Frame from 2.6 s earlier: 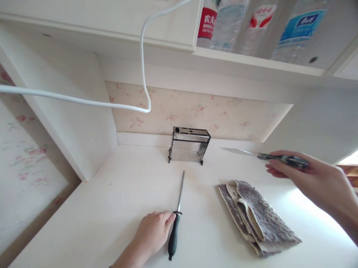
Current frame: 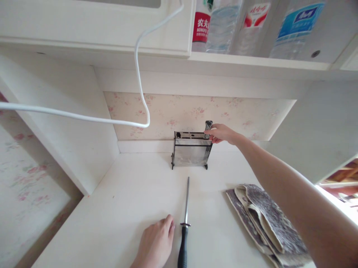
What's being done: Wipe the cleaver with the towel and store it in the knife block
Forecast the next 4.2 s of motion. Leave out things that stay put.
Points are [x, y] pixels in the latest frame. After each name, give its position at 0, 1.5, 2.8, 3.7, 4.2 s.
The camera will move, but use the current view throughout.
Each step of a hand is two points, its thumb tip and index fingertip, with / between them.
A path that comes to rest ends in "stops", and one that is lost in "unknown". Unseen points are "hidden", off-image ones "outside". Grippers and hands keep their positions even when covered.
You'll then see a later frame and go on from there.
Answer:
honing steel with black handle: [185, 225] [191, 142] [195, 105] [194, 131] [195, 131]
left hand: [171, 225]/[172, 229] [194, 140]/[189, 137] [201, 100]/[196, 101] [199, 132]/[193, 132] [199, 133]/[195, 132]
right hand: [204, 133]/[207, 132] [225, 195]/[222, 197] stops

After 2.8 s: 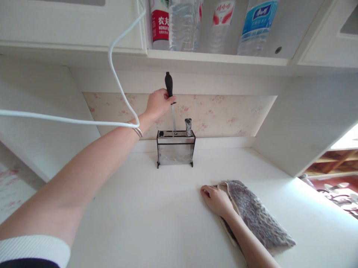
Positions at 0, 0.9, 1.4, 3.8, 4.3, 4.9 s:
honing steel with black handle: [172, 103] [176, 130] [176, 130] [223, 127] stops
black and steel knife block: [176, 150] [176, 150] [176, 150] [222, 146] [219, 144] [218, 146]
folded gray towel: [256, 215] [256, 215] [256, 215] [256, 215] [256, 215] [266, 212]
left hand: [175, 98]/[171, 100] [180, 130]/[176, 131] [180, 131]/[177, 131] [211, 163]/[208, 143] [205, 157]/[207, 144] [160, 212]/[166, 214]
right hand: [204, 191]/[202, 192] [204, 190]/[202, 192] [204, 190]/[202, 192] [236, 138]/[238, 133] [233, 138]/[240, 131] [235, 198]/[232, 189]

